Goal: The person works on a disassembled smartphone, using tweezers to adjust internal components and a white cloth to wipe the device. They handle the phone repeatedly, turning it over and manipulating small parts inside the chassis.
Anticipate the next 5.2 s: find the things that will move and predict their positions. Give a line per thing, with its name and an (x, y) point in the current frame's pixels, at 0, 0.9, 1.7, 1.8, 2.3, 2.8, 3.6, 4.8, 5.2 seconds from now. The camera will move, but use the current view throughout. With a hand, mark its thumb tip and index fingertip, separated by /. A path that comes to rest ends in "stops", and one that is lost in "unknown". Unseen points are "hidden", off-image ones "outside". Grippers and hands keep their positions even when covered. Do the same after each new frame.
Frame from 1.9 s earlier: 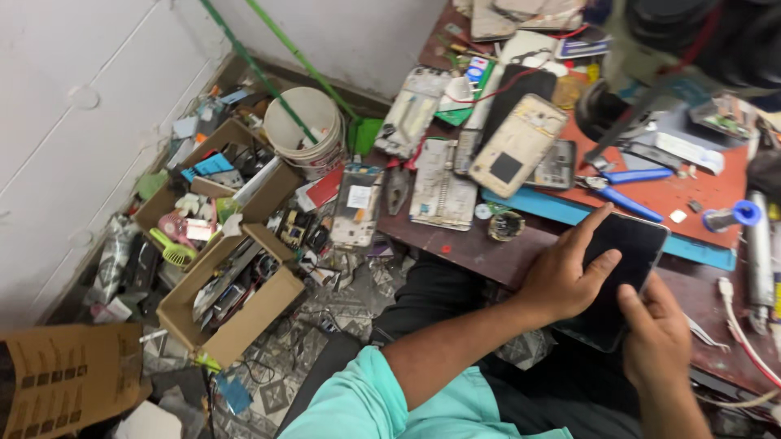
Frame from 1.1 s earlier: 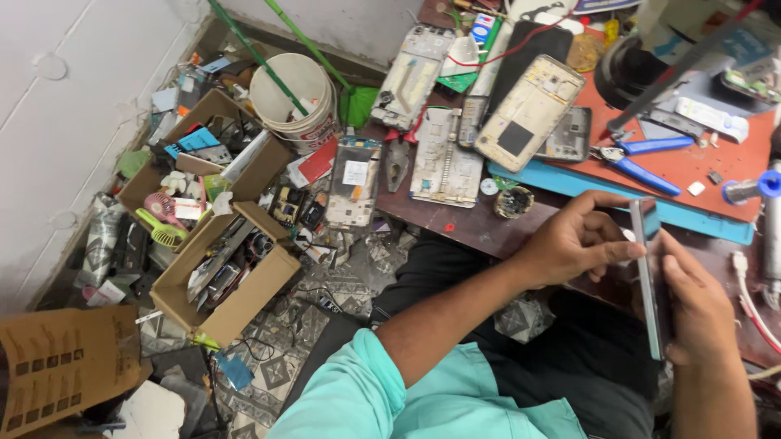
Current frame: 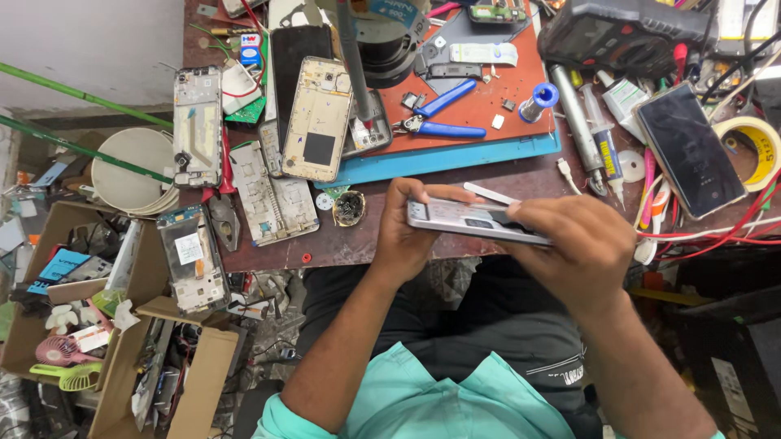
smartphone with back cover removed: (482, 222) (480, 210) (481, 205) (479, 205) (484, 206) (485, 206) (484, 201) (492, 209) (494, 209)
thin white pry card: (483, 54) (468, 49) (529, 89) (523, 112) (497, 226) (574, 211) (492, 229) (439, 230) (403, 245)
left hand: (449, 219)/(426, 198) (461, 222)/(447, 203) (461, 219)/(441, 205) (462, 218)/(441, 203) (463, 220)/(440, 206) (464, 220)/(442, 205) (464, 218)/(442, 202) (460, 231)/(448, 207) (460, 224)/(453, 206)
right hand: (506, 227)/(518, 211) (487, 68)/(494, 55) (523, 107)/(527, 85) (528, 173)/(527, 155) (521, 228)/(507, 226) (568, 222)/(582, 200) (525, 213)/(513, 212) (467, 221)/(448, 216) (448, 233)/(430, 226)

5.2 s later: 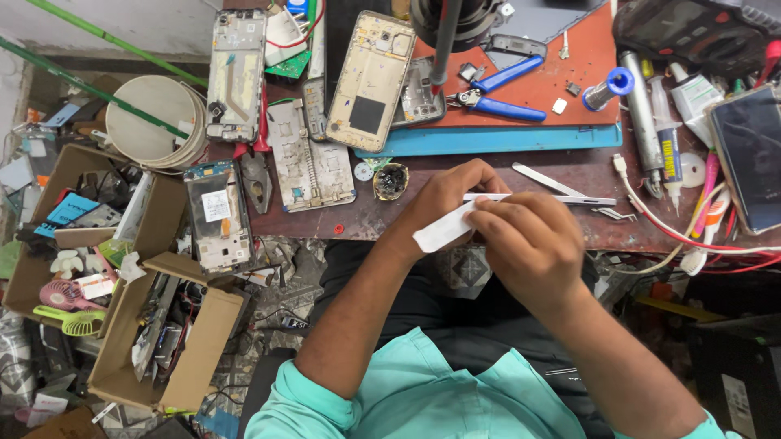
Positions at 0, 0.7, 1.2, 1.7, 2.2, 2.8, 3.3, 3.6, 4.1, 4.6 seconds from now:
smartphone with back cover removed: (538, 200) (536, 196) (534, 204) (526, 202) (588, 189) (554, 276) (520, 340) (510, 370) (526, 352) (570, 263)
thin white pry card: (447, 227) (490, 231) (552, 234) (552, 142) (552, 22) stops
left hand: (499, 212)/(494, 192) (496, 208)/(491, 186) (502, 211)/(488, 193) (492, 214)/(492, 192) (563, 276)/(578, 254) (525, 255)/(497, 158) (363, 349)/(447, 202) (381, 251)/(490, 248) (444, 262)/(499, 208) (545, 277)/(514, 241)
right hand: (491, 219)/(476, 210) (520, 222)/(514, 212) (589, 218)/(581, 215) (578, 76)/(645, 10) (607, 270)/(564, 202) (636, 256)/(536, 248) (656, 332)/(555, 285) (675, 352)/(569, 307) (643, 329)/(576, 273) (616, 250)/(637, 196)

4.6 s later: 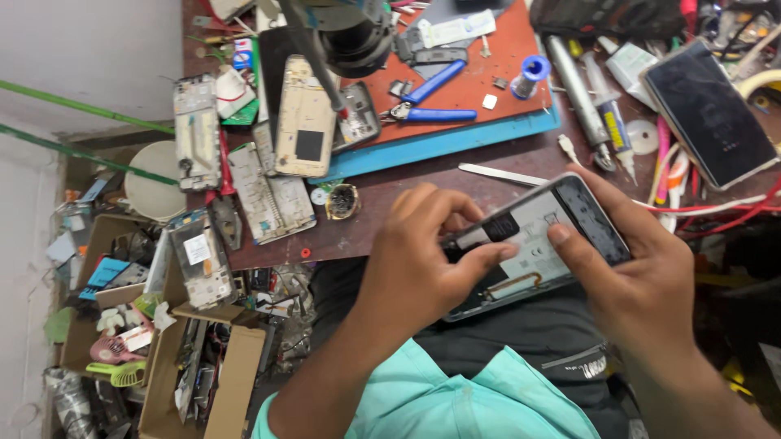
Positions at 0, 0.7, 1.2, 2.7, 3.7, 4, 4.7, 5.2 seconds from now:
smartphone with back cover removed: (519, 250) (511, 229) (499, 226) (487, 221) (435, 246) (436, 246) (417, 208) (437, 193)
silver cylindrical rotary tool: (580, 100) (580, 100) (580, 100) (580, 100) (580, 100) (580, 100) (580, 100) (571, 52)
left hand: (496, 267)/(461, 237) (544, 284)/(516, 278) (515, 264)/(497, 259) (489, 262)/(494, 257) (467, 280)/(444, 282) (470, 268)/(442, 269) (494, 211)/(466, 207) (511, 208)/(497, 194)
right hand: (560, 230)/(575, 174) (533, 274)/(563, 260) (518, 270)/(534, 251) (508, 265)/(520, 244) (458, 307)/(476, 278) (460, 290)/(478, 261) (571, 87)/(572, 77) (566, 74)/(550, 64)

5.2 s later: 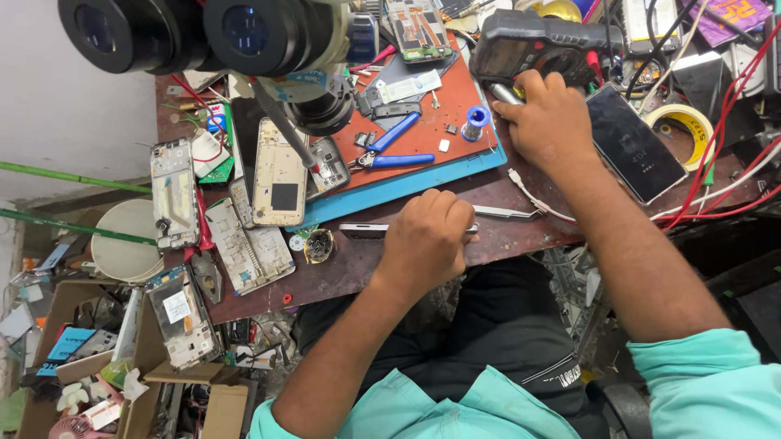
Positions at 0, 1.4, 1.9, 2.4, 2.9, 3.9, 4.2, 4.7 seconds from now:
silver cylindrical rotary tool: (508, 100) (536, 127) stops
left hand: (476, 237)/(462, 225) (457, 238)/(458, 230) (456, 232)/(458, 227) (462, 231)/(459, 228) (458, 235)/(458, 231) stops
right hand: (509, 116)/(494, 108) (495, 235)/(491, 222) (491, 236)/(489, 224) (498, 232)/(493, 225) (502, 246)/(492, 228) (505, 233)/(494, 224) (507, 233)/(489, 224) (493, 232)/(491, 228)

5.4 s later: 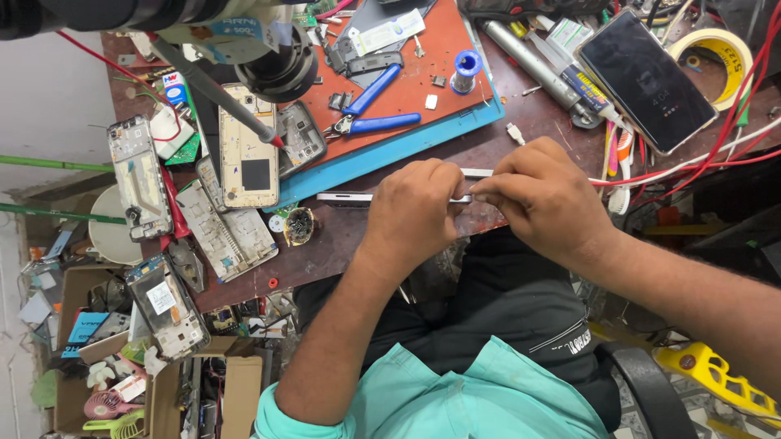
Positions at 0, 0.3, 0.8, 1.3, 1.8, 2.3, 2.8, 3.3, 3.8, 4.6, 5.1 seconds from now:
right hand: (492, 196)/(483, 190) (498, 197)/(484, 193) (499, 198)/(485, 194) (500, 199)/(486, 194) (490, 199)/(490, 187) (497, 206)/(489, 191) (505, 202)/(488, 194) (509, 204)/(482, 190) (504, 208)/(480, 187) (494, 194)/(482, 190) (496, 193)/(478, 184)

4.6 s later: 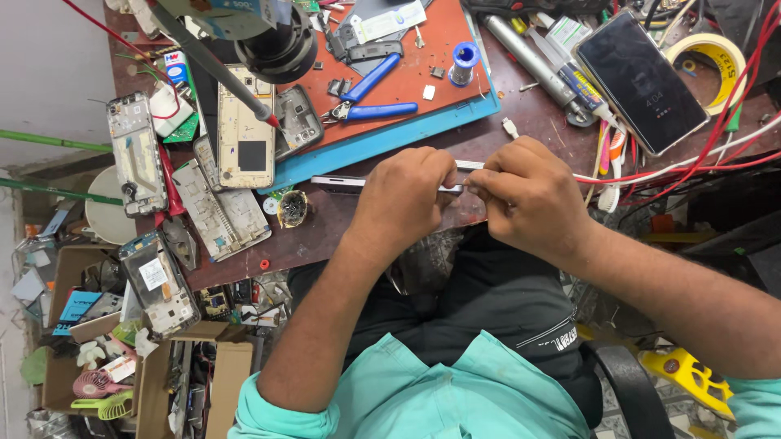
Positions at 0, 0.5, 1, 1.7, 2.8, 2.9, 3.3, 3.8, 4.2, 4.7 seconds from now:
smartphone with back cover removed: (387, 185) (388, 183) (385, 185) (394, 178) (469, 239) (466, 246) (422, 244) (467, 323) (416, 272) (418, 229)
left hand: (446, 194)/(444, 179) (448, 193)/(447, 178) (445, 193)/(442, 180) (457, 195)/(453, 171) (407, 229)/(374, 193) (418, 233)/(390, 204) (398, 253)/(379, 188) (462, 367)/(443, 295) (380, 284)/(354, 286) (332, 240)/(303, 215)
right hand: (486, 187)/(474, 182) (489, 186)/(471, 176) (483, 184)/(469, 176) (536, 109)/(527, 108) (529, 219)/(457, 240) (529, 228)/(458, 246) (494, 227)/(454, 237) (508, 296)/(479, 290) (464, 291)/(448, 271) (469, 221)/(489, 200)

